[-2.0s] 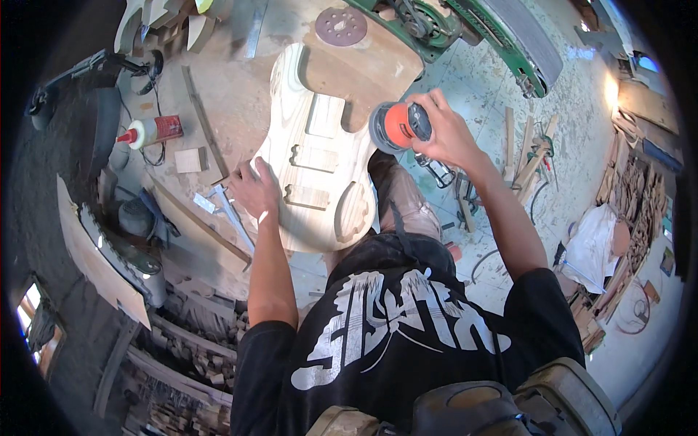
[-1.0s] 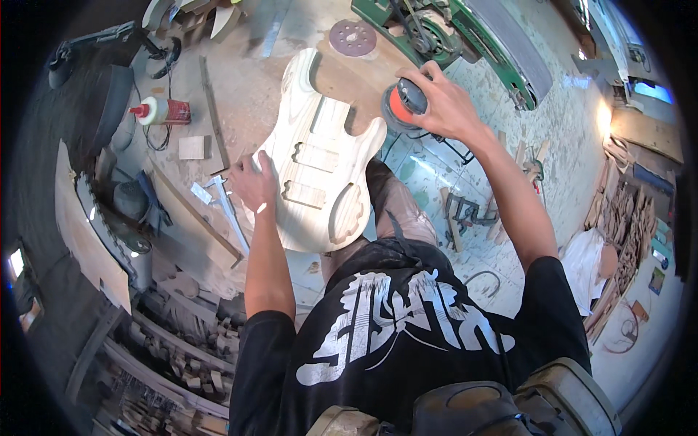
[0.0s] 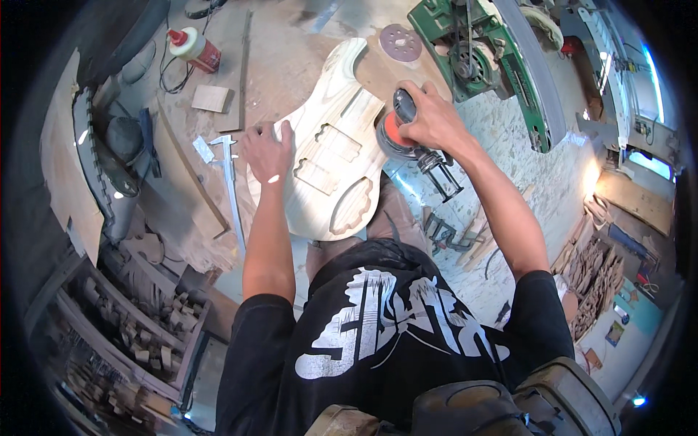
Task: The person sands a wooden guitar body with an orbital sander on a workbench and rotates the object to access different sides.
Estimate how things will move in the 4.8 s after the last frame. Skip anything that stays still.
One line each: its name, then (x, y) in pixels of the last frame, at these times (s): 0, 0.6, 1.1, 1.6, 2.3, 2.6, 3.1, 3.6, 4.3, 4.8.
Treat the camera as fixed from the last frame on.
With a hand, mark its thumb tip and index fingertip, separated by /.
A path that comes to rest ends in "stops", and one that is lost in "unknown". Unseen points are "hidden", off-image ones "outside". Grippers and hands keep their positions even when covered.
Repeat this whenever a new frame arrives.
orange and black orbital sander: (401, 123) (404, 125) (404, 124) (401, 122) (402, 120) (403, 121) (410, 127) (417, 123) (491, 198) (477, 193)
right hand: (409, 128)/(402, 88) (404, 123)/(396, 88) (404, 121)/(396, 85) (400, 124)/(394, 88) (404, 120)/(398, 81) (404, 119)/(403, 81) (406, 124)/(407, 89) (417, 126)/(412, 91) (501, 210)/(521, 182) (490, 200)/(496, 171)

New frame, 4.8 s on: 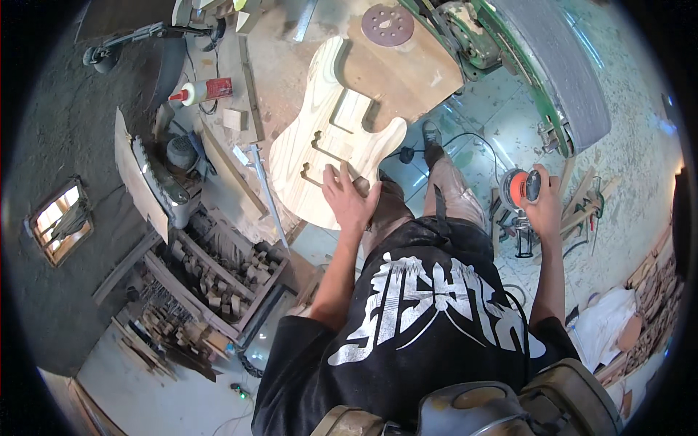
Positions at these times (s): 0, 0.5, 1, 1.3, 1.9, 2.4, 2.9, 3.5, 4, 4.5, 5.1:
unfinished wooden guitar body: (329, 147) (330, 149) (324, 159) (327, 157) (335, 151) (325, 157) (309, 177) (318, 146) (354, 138) (353, 127) (348, 124)
orange and black orbital sander: (521, 187) (526, 183) (472, 123) (429, 77) (420, 60) (417, 59) (418, 50) (410, 56) (411, 62) stops
left hand: (375, 183)/(341, 161) (382, 183)/(347, 155) (377, 193)/(345, 163) (350, 204)/(318, 212) (345, 203)/(347, 194) (335, 218)/(329, 209) (305, 255)/(296, 244) (270, 222)/(270, 206) (290, 159)/(292, 147) (292, 149)/(302, 135) (376, 189)/(351, 172)
right hand: (527, 201)/(537, 165) (530, 194)/(538, 160) (479, 140)/(480, 98) (439, 88)/(435, 41) (426, 67)/(409, 23) (424, 63)/(405, 23) (418, 55)/(396, 15) (414, 83)/(420, 57) (438, 150)/(455, 155) (449, 136)/(462, 150) (446, 127)/(457, 136)

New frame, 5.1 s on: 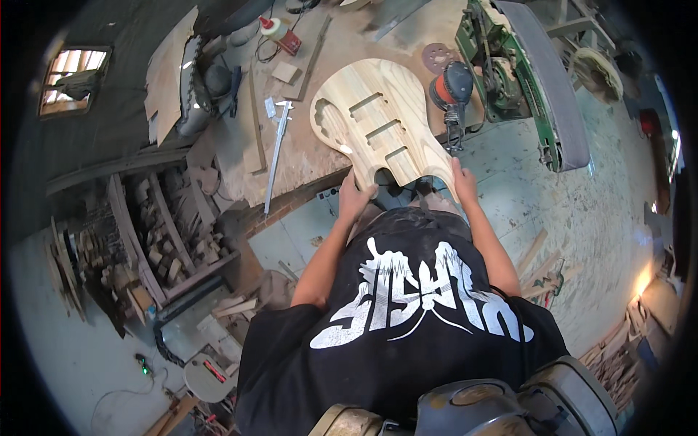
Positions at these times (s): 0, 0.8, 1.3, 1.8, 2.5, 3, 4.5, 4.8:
unfinished wooden guitar body: (376, 122) (385, 118) (375, 99) hidden hidden hidden hidden hidden
left hand: (376, 187)/(359, 165) (392, 224)/(368, 218) (425, 303)/(420, 308) (481, 290)/(481, 294) (499, 298)/(506, 287) (500, 288)/(504, 284) (507, 317)/(506, 315) (473, 382)/(475, 379)
right hand: (452, 158)/(455, 173) (464, 145)/(457, 161) (465, 185)/(475, 179) (404, 219)/(407, 211) (402, 256)/(409, 247) (390, 247)/(385, 239) (413, 382)/(414, 377) (406, 405)/(406, 399)

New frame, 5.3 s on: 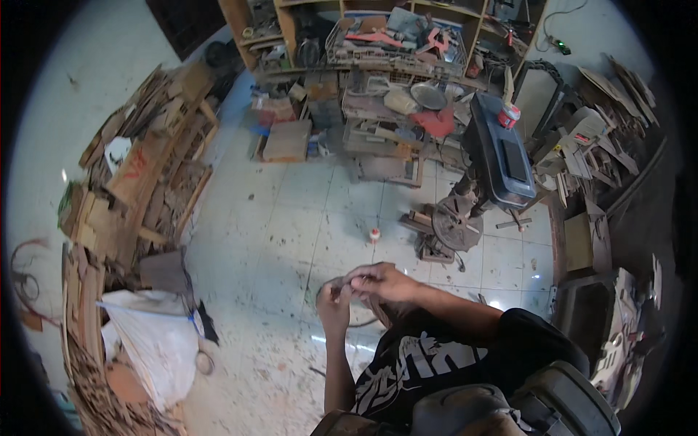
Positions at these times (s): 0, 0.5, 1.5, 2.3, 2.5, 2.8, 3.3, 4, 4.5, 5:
flat red plastic piece: (373, 38) (373, 38) (373, 38) (373, 38) (373, 38) (392, 44) (386, 31) (382, 41) stops
left hand: (345, 284)/(340, 282) (276, 244)/(270, 242) (292, 150)/(292, 143) (354, 51)/(354, 48) (376, 47)/(372, 41) (378, 52)/(375, 45) (376, 27)/(374, 25) (353, 37)/(354, 35) (343, 47)/(344, 47) (341, 44)/(341, 45)
right hand: (353, 280)/(348, 280) (269, 243)/(269, 241) (279, 138)/(285, 137) (364, 104)/(363, 115) (374, 106)/(373, 119) (381, 116)/(379, 129) (387, 119)/(384, 131) (407, 113)/(411, 125) (399, 107)/(414, 111) (381, 96)/(400, 102)

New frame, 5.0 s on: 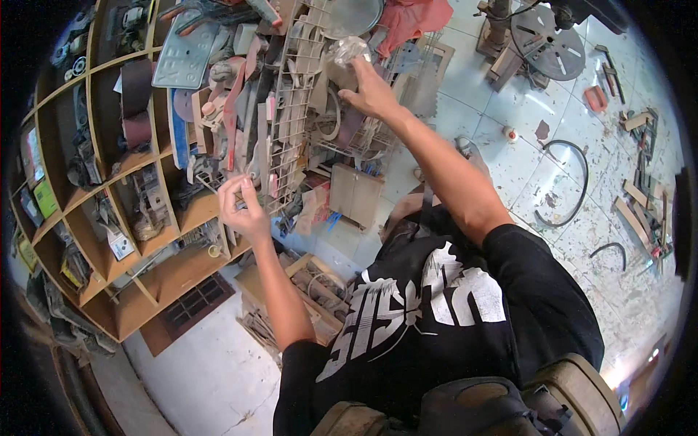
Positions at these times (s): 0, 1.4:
beige plastic-wrapped bundle: (347, 59) (364, 80)
red plastic bag: (414, 17) (394, 13)
right hand: (340, 95)/(351, 63) (396, 14)/(396, 8)

